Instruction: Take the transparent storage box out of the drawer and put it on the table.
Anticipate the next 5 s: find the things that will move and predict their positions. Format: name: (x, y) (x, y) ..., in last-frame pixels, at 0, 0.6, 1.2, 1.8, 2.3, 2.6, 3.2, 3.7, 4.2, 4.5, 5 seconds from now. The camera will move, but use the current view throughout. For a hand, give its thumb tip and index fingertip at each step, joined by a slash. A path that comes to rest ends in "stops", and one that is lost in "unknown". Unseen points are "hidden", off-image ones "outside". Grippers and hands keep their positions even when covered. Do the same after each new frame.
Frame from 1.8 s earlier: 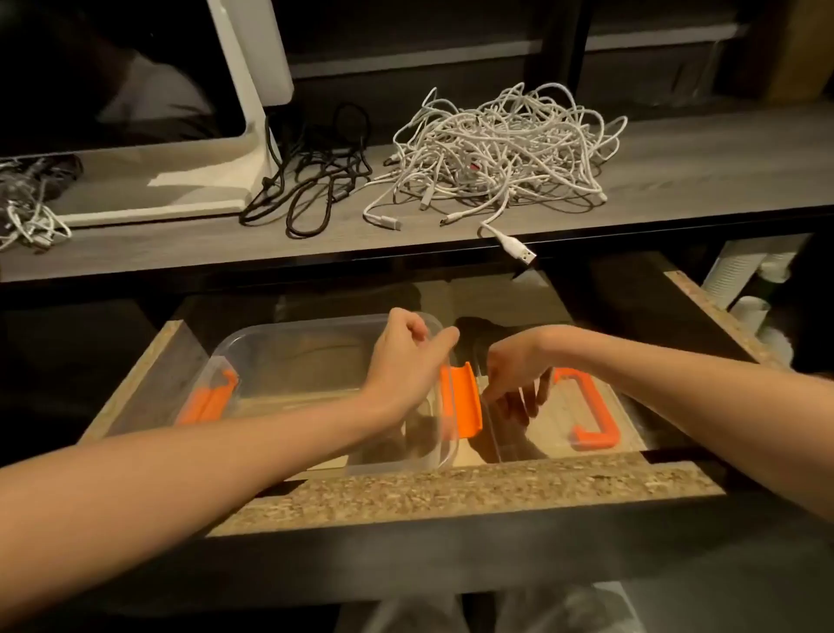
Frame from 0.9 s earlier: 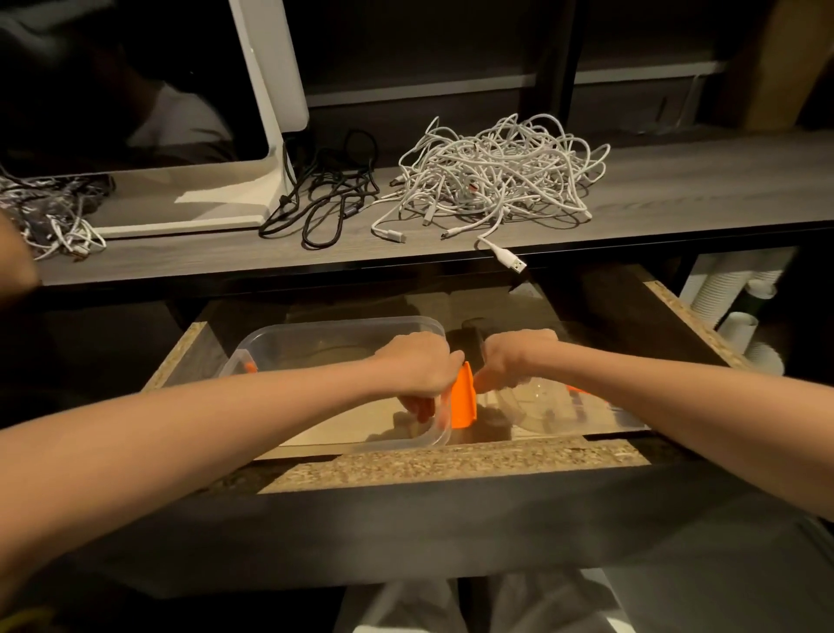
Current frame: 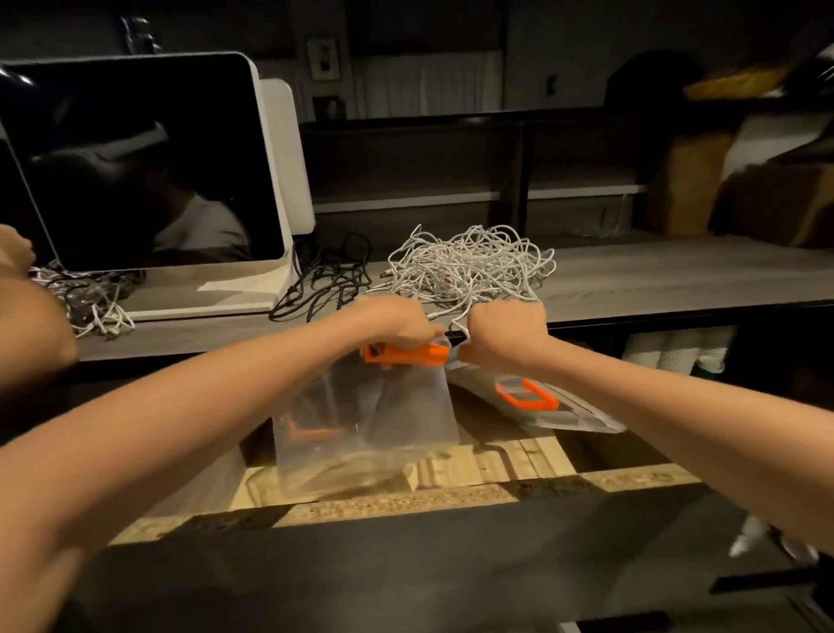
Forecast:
clear storage box with orange latches: (365, 418) (402, 363) (443, 303) (515, 247) (600, 219) (638, 214) (606, 247) (587, 251) (592, 248) stops
clear lid with orange handle: (534, 394) (588, 359) (634, 280) (657, 262) (711, 244) (743, 235) (709, 271) (697, 273) (689, 274) stops
left hand: (446, 325)/(405, 346) (484, 258)/(453, 271) (537, 166)/(491, 186) (612, 139)/(571, 168) (711, 125)/(669, 150) (735, 135)/(702, 161) (693, 214)/(663, 230) (667, 213)/(641, 231) (678, 204)/(664, 196) (635, 215)/(617, 207) (496, 258)/(478, 254)
right hand: (457, 339)/(474, 335) (500, 286)/(508, 279) (561, 196)/(570, 197) (610, 182)/(625, 184) (706, 158)/(707, 174) (735, 160)/(730, 176) (683, 233)/(686, 242) (655, 277)/(643, 282) (697, 212)/(691, 207) (638, 211)/(632, 211) (502, 252)/(493, 252)

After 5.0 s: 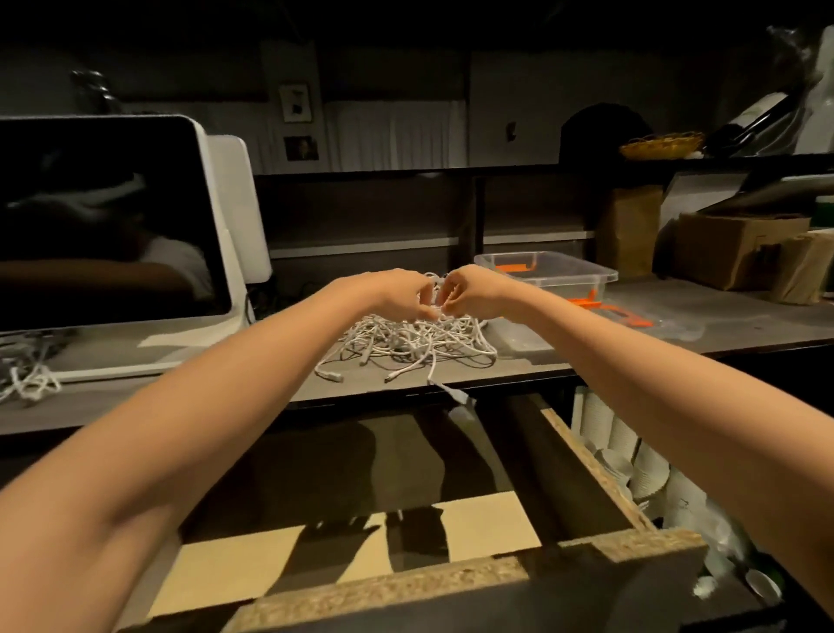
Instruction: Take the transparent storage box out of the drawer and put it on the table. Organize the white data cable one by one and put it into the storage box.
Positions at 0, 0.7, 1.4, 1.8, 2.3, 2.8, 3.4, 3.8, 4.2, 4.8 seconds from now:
gray wooden drawer: (391, 568) (391, 568) (380, 536) (378, 481) (365, 468) (388, 459) (388, 459) (388, 459) (388, 459) hidden
white data cable: hidden hidden hidden hidden hidden hidden hidden (407, 318) (380, 285) (394, 286)
left hand: (441, 318)/(425, 313) (379, 515)/(364, 495) (374, 514)/(352, 455) (368, 447)/(374, 395) (369, 418)/(377, 384) (378, 397)/(379, 383) (389, 292)/(382, 304) (404, 299)/(395, 312) (371, 269)/(374, 285) (386, 283)/(399, 287)
right hand: (447, 311)/(440, 310) (417, 530)/(398, 505) (419, 523)/(393, 441) (403, 452)/(391, 389) (398, 414)/(398, 383) (397, 399)/(392, 381) (406, 288)/(407, 298) (406, 333)/(418, 331) (390, 284)/(392, 283) (409, 286)/(399, 273)

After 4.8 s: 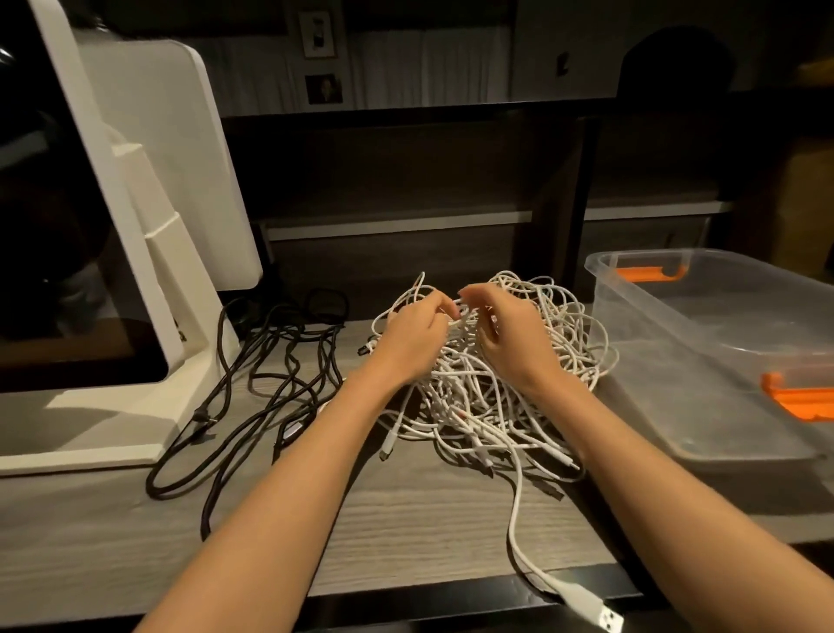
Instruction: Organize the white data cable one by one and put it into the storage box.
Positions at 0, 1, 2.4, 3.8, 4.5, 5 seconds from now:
white data cable: (452, 313) (443, 277) (453, 310) (409, 305) (445, 324) (419, 292)
left hand: (438, 308)/(459, 315) (437, 271)/(443, 273) (459, 272)/(465, 339) (366, 258)/(400, 303) (466, 273)/(455, 339) (422, 267)/(445, 271)
right hand: (476, 314)/(460, 292) (464, 298)/(464, 300) (452, 303)/(466, 304) (476, 298)/(476, 293) (457, 294)/(468, 303) (472, 324)/(466, 298)

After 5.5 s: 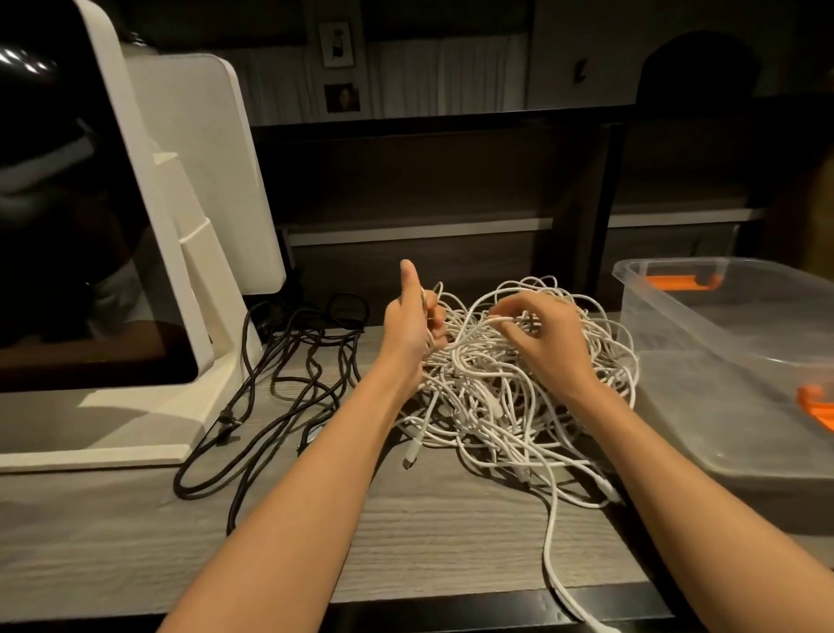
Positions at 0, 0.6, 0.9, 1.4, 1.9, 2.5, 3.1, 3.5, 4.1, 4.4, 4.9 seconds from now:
white data cable: (431, 324) (471, 331) (444, 300) (432, 325) (447, 323) (463, 315) (439, 314) (441, 318) (480, 331) (472, 318) (452, 314)
left hand: (407, 261)/(431, 309) (479, 275)/(473, 352) (459, 278)/(472, 317) (401, 263)/(428, 301) (438, 261)/(447, 324) (503, 296)/(469, 339) (412, 266)/(456, 278) (434, 258)/(452, 306) (493, 276)/(485, 347) (498, 299)/(494, 339) (454, 271)/(489, 276)
right hand: (482, 319)/(485, 312) (495, 316)/(500, 288) (500, 317)/(492, 305) (497, 324)/(492, 323) (502, 322)/(508, 322) (495, 301)/(512, 321) (510, 321)/(504, 328) (494, 327)/(518, 327) (494, 304)/(494, 310) (498, 311)/(499, 303) (519, 319)/(514, 293)

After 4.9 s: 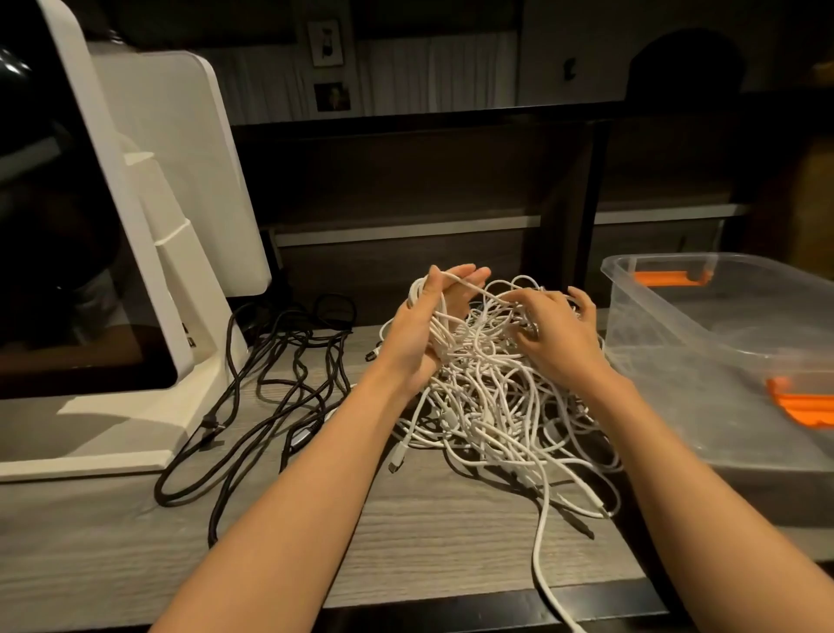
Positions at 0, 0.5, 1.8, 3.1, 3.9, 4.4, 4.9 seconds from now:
white data cable: (438, 313) (428, 313) (435, 306) (419, 301) (410, 316) (453, 322) (449, 325)
left hand: (438, 270)/(473, 275) (432, 266)/(443, 306) (438, 264)/(470, 262) (417, 273)/(447, 288) (390, 271)/(416, 285) (471, 276)/(470, 331) (480, 282)/(462, 336)
right hand: (506, 318)/(500, 292) (519, 299)/(516, 294) (503, 320)/(498, 290) (524, 290)/(522, 295) (517, 292)/(509, 295) (481, 306)/(498, 262) (508, 292)/(504, 300)

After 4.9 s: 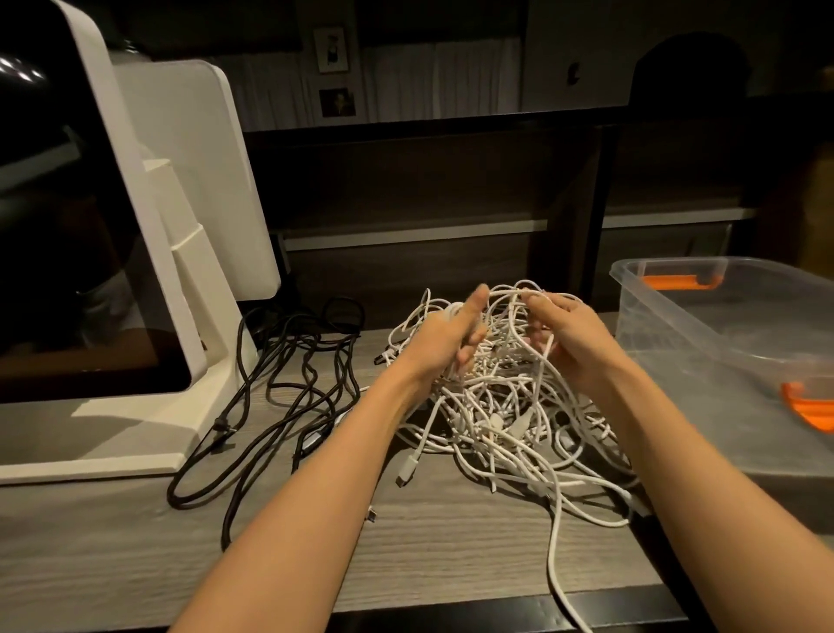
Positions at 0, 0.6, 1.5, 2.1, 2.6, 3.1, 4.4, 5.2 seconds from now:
left hand: (491, 287)/(472, 340) (483, 291)/(458, 331) (436, 274)/(482, 355) (464, 299)/(472, 353) (418, 274)/(433, 297) (465, 291)/(472, 323) (468, 293)/(474, 304) (453, 280)/(451, 302)
right hand: (518, 297)/(514, 305) (531, 288)/(509, 273) (473, 344)/(489, 354) (490, 335)/(472, 313) (457, 346)/(478, 367) (468, 311)/(462, 332) (456, 343)/(471, 328) (475, 339)/(475, 360)

